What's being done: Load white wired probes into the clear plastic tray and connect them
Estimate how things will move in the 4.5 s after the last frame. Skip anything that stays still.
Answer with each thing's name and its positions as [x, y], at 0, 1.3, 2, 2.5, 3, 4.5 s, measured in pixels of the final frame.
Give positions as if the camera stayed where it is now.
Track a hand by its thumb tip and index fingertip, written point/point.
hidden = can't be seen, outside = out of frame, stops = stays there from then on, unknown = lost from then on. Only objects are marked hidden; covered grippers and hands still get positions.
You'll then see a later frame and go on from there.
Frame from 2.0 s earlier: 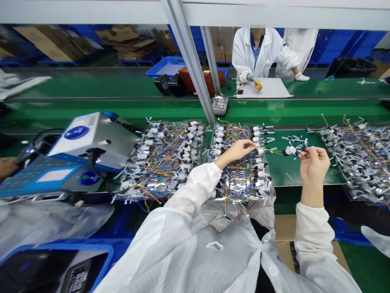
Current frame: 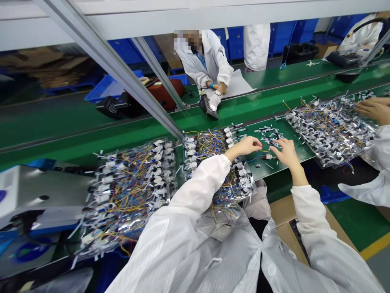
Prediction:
white wired probe: [274, 148] [268, 140] [275, 132] [273, 129] [208, 137] [227, 155]
white wired probe: [268, 156] [267, 150] [281, 135] [288, 120] [275, 143] hidden
left hand: [261, 149]/[262, 148] [266, 103]/[261, 100] [255, 98]/[249, 96] [232, 91]/[230, 88] [209, 90]/[206, 86] [228, 168]/[228, 161]
right hand: [272, 148]/[273, 143] [284, 106]/[287, 108] [311, 95]/[312, 99] [321, 93]/[323, 97] [286, 120]/[289, 119] [225, 145]/[223, 139]

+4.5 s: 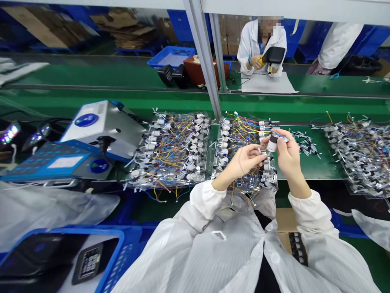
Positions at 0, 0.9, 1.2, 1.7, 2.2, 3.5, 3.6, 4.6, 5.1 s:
white wired probe: [272, 145] [267, 135] [275, 150] [267, 151] [282, 141] [266, 146] [267, 146] [267, 141] [267, 142]
left hand: [269, 158]/[266, 151] [264, 134]/[264, 133] [275, 145]/[273, 143] [269, 165]/[273, 155] [212, 139]/[208, 135] [209, 117]/[205, 116] [223, 122]/[217, 118] [262, 144]/[262, 141] [262, 144]/[262, 142]
right hand: [277, 135]/[272, 129] [304, 145]/[307, 143] [264, 154]/[267, 151] [264, 152]/[260, 147] [303, 135]/[310, 138] [279, 148]/[280, 147] [280, 149]/[282, 148] [263, 144]/[264, 141] [262, 144]/[266, 145]

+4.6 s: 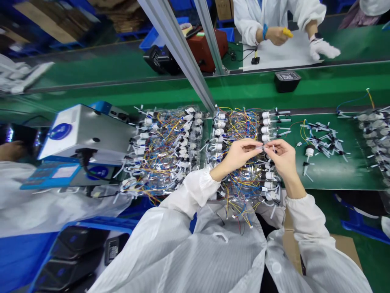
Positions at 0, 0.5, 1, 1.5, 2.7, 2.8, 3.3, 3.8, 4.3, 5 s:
white wired probe: [267, 151] [267, 152] [268, 154] [266, 154] [263, 160] [262, 159] [263, 159] [264, 162] hidden hidden
white wired probe: [310, 152] [310, 152] [310, 152] [310, 152] [310, 152] [310, 152] [310, 152] [310, 152] [349, 139] outside
left hand: [262, 151]/[263, 146] [262, 151]/[263, 147] [262, 154]/[265, 149] [261, 155]/[264, 150] [262, 155]/[265, 150] [262, 154]/[264, 150] [259, 155]/[262, 153] [260, 169]/[267, 161] [339, 181]/[346, 135] [225, 163]/[231, 152]
right hand: [264, 149]/[267, 146] [263, 150]/[269, 151] [265, 152]/[270, 152] [264, 152]/[269, 154] [265, 153]/[265, 152] [265, 151]/[265, 151] [266, 157]/[269, 152] [305, 171]/[308, 172] outside outside

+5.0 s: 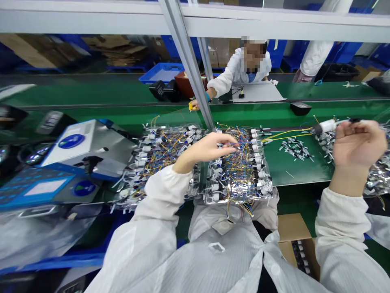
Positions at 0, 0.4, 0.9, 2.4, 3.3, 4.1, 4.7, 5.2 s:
white wired probe: [326, 127] [257, 150] [258, 150] [256, 151] [256, 152] stops
left hand: [236, 151]/[237, 147] [189, 145]/[188, 137] [239, 130]/[242, 131] [256, 147]/[257, 145] [256, 150]/[258, 147] [256, 151]/[258, 148] stops
right hand: [366, 123]/[364, 128] [271, 148]/[273, 150] [270, 150]/[271, 150] [258, 146]/[261, 147] [259, 148]/[262, 148] [257, 149]/[261, 151] [257, 151]/[263, 154] [258, 152]/[260, 155]

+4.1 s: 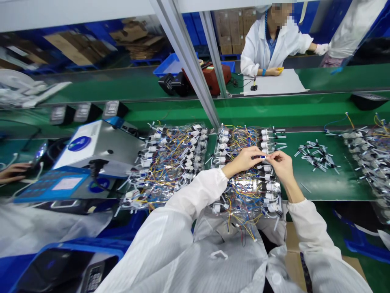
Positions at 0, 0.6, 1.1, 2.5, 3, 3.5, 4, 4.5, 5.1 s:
white wired probe: hidden hidden hidden [370, 138] [361, 137] [349, 135] [328, 133] [277, 142] [266, 146]
left hand: [265, 160]/[267, 156] [264, 161]/[267, 158] [263, 161]/[266, 158] [271, 146]/[269, 151] [269, 156]/[271, 152] [257, 167]/[268, 162] [271, 177]/[286, 165] [192, 138]/[197, 135] [248, 130]/[248, 140]
right hand: [267, 157]/[271, 159] [267, 159]/[273, 163] [267, 160]/[269, 165] outside unknown

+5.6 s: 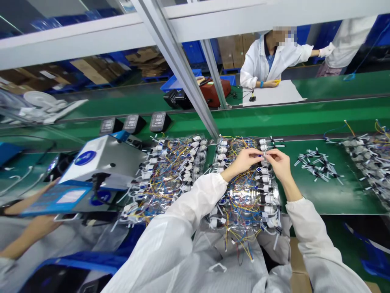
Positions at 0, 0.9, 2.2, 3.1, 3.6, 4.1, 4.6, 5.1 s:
white wired probe: hidden hidden [263, 154] [313, 129] [369, 148] [263, 165] stops
left hand: [264, 159]/[264, 155] [263, 161]/[263, 157] [260, 165]/[263, 163] [265, 144]/[267, 144] [220, 134]/[223, 132] [229, 226]/[244, 218] [223, 224]/[230, 216] [223, 214]/[235, 200]
right hand: [266, 156]/[266, 155] [264, 159]/[267, 158] [288, 154]/[291, 152] outside outside [269, 157]/[272, 155] [267, 165]/[264, 166] [266, 166]/[263, 158]

